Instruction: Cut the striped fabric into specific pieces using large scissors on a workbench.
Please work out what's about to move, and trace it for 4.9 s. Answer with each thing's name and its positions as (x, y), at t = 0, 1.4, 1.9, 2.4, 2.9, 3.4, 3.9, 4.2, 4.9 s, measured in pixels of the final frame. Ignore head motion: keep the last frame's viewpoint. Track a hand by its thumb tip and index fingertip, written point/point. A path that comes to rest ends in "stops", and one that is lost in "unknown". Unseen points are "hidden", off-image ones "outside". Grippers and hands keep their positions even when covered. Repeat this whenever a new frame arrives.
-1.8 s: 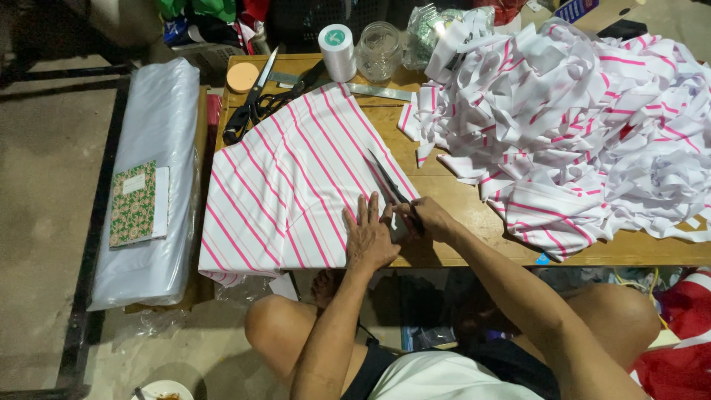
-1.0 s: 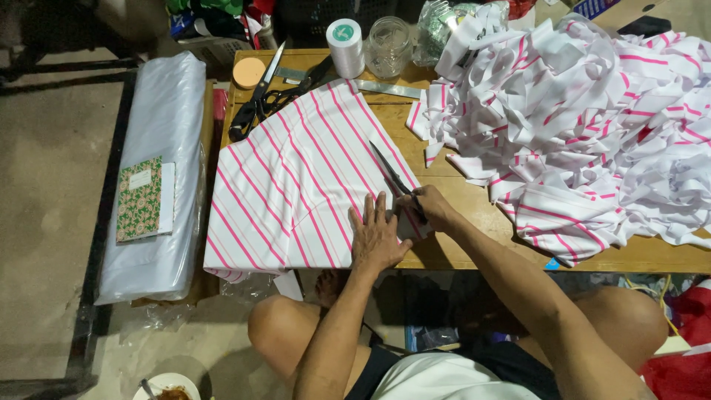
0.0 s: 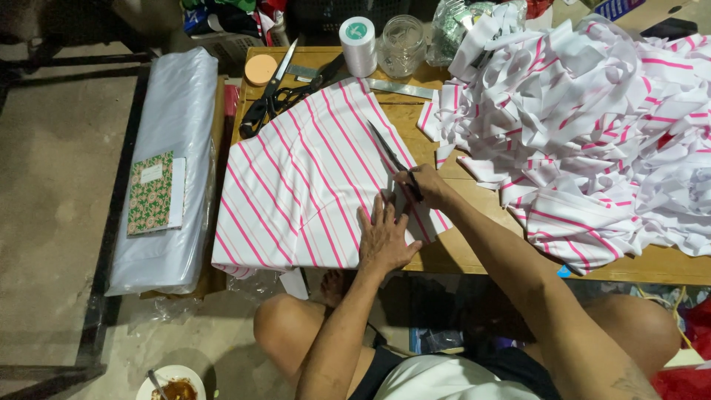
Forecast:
large black-handled scissors: (399, 168) (425, 204) (429, 208) (425, 205) (423, 205) (419, 191) (416, 186) (412, 182) (407, 170)
white fabric panel with pink stripes: (319, 184) (342, 202) (349, 208) stops
left hand: (422, 243)/(404, 218) (443, 273)/(432, 252) (398, 206)/(374, 177) (400, 209)/(376, 179) stops
right hand: (394, 174)/(404, 184) (420, 218)/(431, 230) (425, 225)/(435, 236) (415, 216)/(425, 227) (417, 218)/(427, 231) (410, 202)/(418, 217) (410, 198)/(418, 212) (408, 196)/(415, 209) (401, 185)/(410, 196)

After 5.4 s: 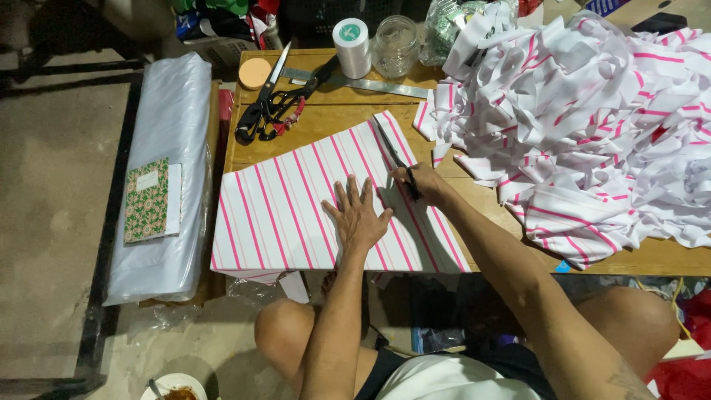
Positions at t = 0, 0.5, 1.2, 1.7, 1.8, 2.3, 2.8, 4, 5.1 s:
large black-handled scissors: (399, 162) (397, 158) (436, 167) (464, 199) (462, 200) (471, 203) (471, 203) (471, 203) (453, 192)
white fabric panel with pink stripes: (337, 204) (337, 204) (337, 204) (337, 204) (337, 204) (337, 204) (337, 204) (325, 204) (316, 190)
cut strip of striped fabric: hidden (425, 196) (425, 196) (425, 196) (425, 196) (425, 196) (410, 177) hidden hidden
left hand: (391, 211)/(368, 181) (392, 210)/(368, 181) (390, 210)/(366, 182) (387, 212)/(364, 184) (385, 213)/(362, 185) (391, 201)/(381, 174) (375, 150)/(378, 150) (331, 181)/(311, 141) (404, 226)/(378, 201)
right hand: (390, 172)/(401, 184) (389, 169)/(398, 179) (440, 187)/(444, 193) (472, 224)/(476, 210) (467, 222)/(470, 213) (390, 286)/(381, 253) (393, 284)/(382, 251) (397, 284)/(395, 243) (450, 221)/(462, 210)

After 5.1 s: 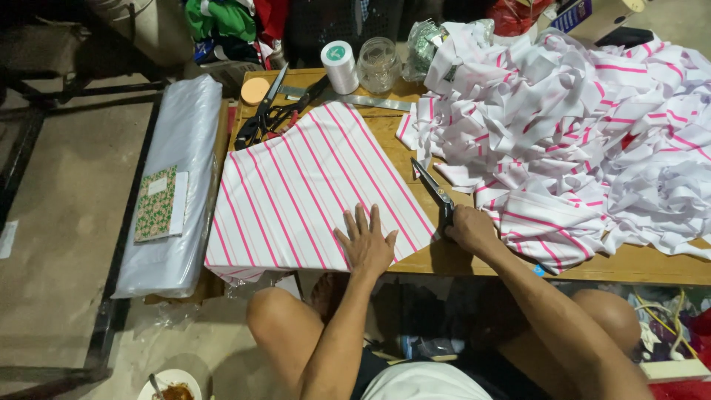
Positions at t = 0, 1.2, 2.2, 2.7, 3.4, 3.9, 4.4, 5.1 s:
large black-handled scissors: (442, 200) (451, 306) (448, 299) (445, 299) (436, 285) (429, 272) (422, 265) (413, 256)
left hand: (397, 232)/(373, 208) (405, 243)/(380, 213) (408, 245)/(382, 213) (411, 246)/(382, 213) (411, 249)/(383, 217) stops
right hand: (446, 230)/(459, 220) (453, 321)/(469, 334) (451, 316)/(470, 325) (449, 318)/(470, 328) (439, 300)/(454, 311) (432, 283)/(444, 292) (423, 273)/(436, 283) (414, 262)/(429, 273)

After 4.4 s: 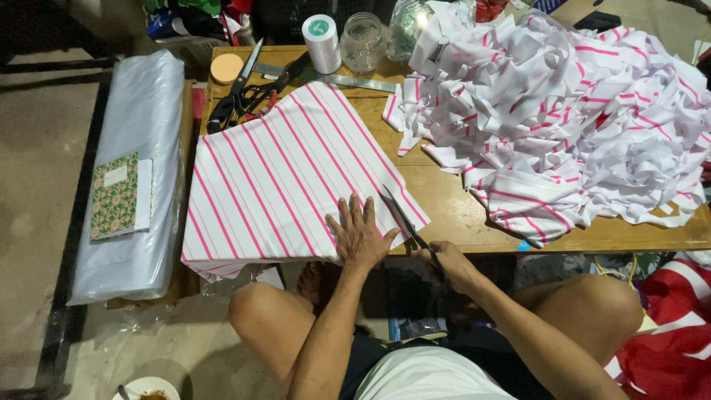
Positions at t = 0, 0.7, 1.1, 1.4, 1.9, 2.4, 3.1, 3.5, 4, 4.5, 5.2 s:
large black-handled scissors: (419, 239) (411, 229) (410, 226) (405, 218) (399, 208) (394, 203) (387, 195) (384, 189) (378, 177) (371, 166) (366, 159)
left hand: (398, 231)/(370, 201) (399, 232)/(371, 201) (399, 234)/(372, 202) (398, 233)/(371, 201) (390, 242)/(373, 203) (384, 245)/(374, 202) (387, 245)/(373, 203) (390, 242)/(373, 205) (393, 240)/(374, 218) (393, 239)/(374, 216) (392, 240)/(374, 211)
right hand: (411, 251)/(422, 260) (402, 241)/(416, 251) (400, 238)/(414, 248) (398, 231)/(409, 240) (391, 222)/(403, 231) (389, 215)/(398, 224) (381, 205)/(392, 215) (381, 201)/(391, 208) (371, 187)/(381, 196) (363, 176)/(375, 184) (362, 171)/(370, 180)

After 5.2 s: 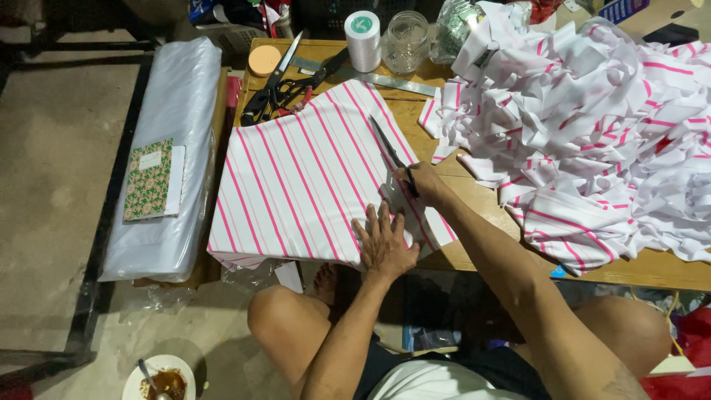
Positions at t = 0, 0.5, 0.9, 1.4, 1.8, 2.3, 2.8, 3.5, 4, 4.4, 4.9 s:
large black-handled scissors: (398, 162) (392, 153) (395, 158) (422, 209) (432, 224) (432, 223) (429, 214) (423, 195) (421, 190) (416, 185) (429, 180)
white fabric panel with pink stripes: (324, 181) (324, 181) (325, 181) (337, 213) (346, 223) stops
left hand: (418, 248)/(402, 217) (415, 248)/(401, 215) (411, 249)/(401, 216) (433, 290)/(426, 262) (399, 211)/(379, 182) (401, 216)/(379, 186) stops
right hand: (392, 174)/(399, 184) (385, 164)/(396, 175) (388, 166)/(396, 176) (419, 218)/(422, 222) (423, 230)/(430, 237) (417, 225)/(429, 236) (416, 222)/(427, 231) (410, 205)/(419, 214) (405, 198)/(417, 211) (408, 195)/(412, 205) (413, 191)/(422, 201)

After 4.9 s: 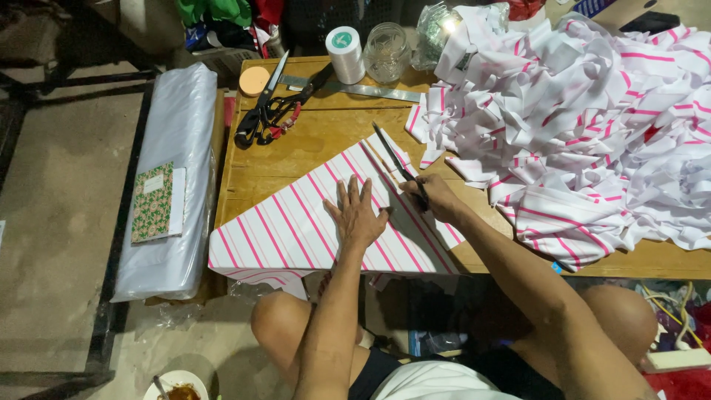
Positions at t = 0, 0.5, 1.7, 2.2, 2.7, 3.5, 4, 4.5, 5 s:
large black-handled scissors: (404, 173) (466, 190) (461, 214) stops
white fabric panel with pink stripes: (337, 221) (337, 221) (337, 221) (337, 221) (320, 234) (327, 235) (325, 233) (317, 226) (318, 224)
cut strip of striped fabric: (411, 187) (411, 187) (402, 206) (409, 186) (436, 115) hidden hidden hidden hidden
left hand: (386, 212)/(368, 181) (388, 204)/(368, 176) (388, 212)/(374, 166) (402, 190)/(408, 183) (429, 176)/(417, 132) (357, 218)/(319, 185) (349, 197)/(312, 164) (334, 169)/(310, 151) (342, 173)/(315, 152)
right hand: (400, 187)/(410, 197) (474, 216)/(483, 207) (407, 206)/(407, 198) (416, 189)/(420, 177) (416, 288)/(409, 264) (408, 296)/(402, 259) (405, 301)/(394, 267) (401, 299)/(401, 259) (399, 303)/(400, 261)

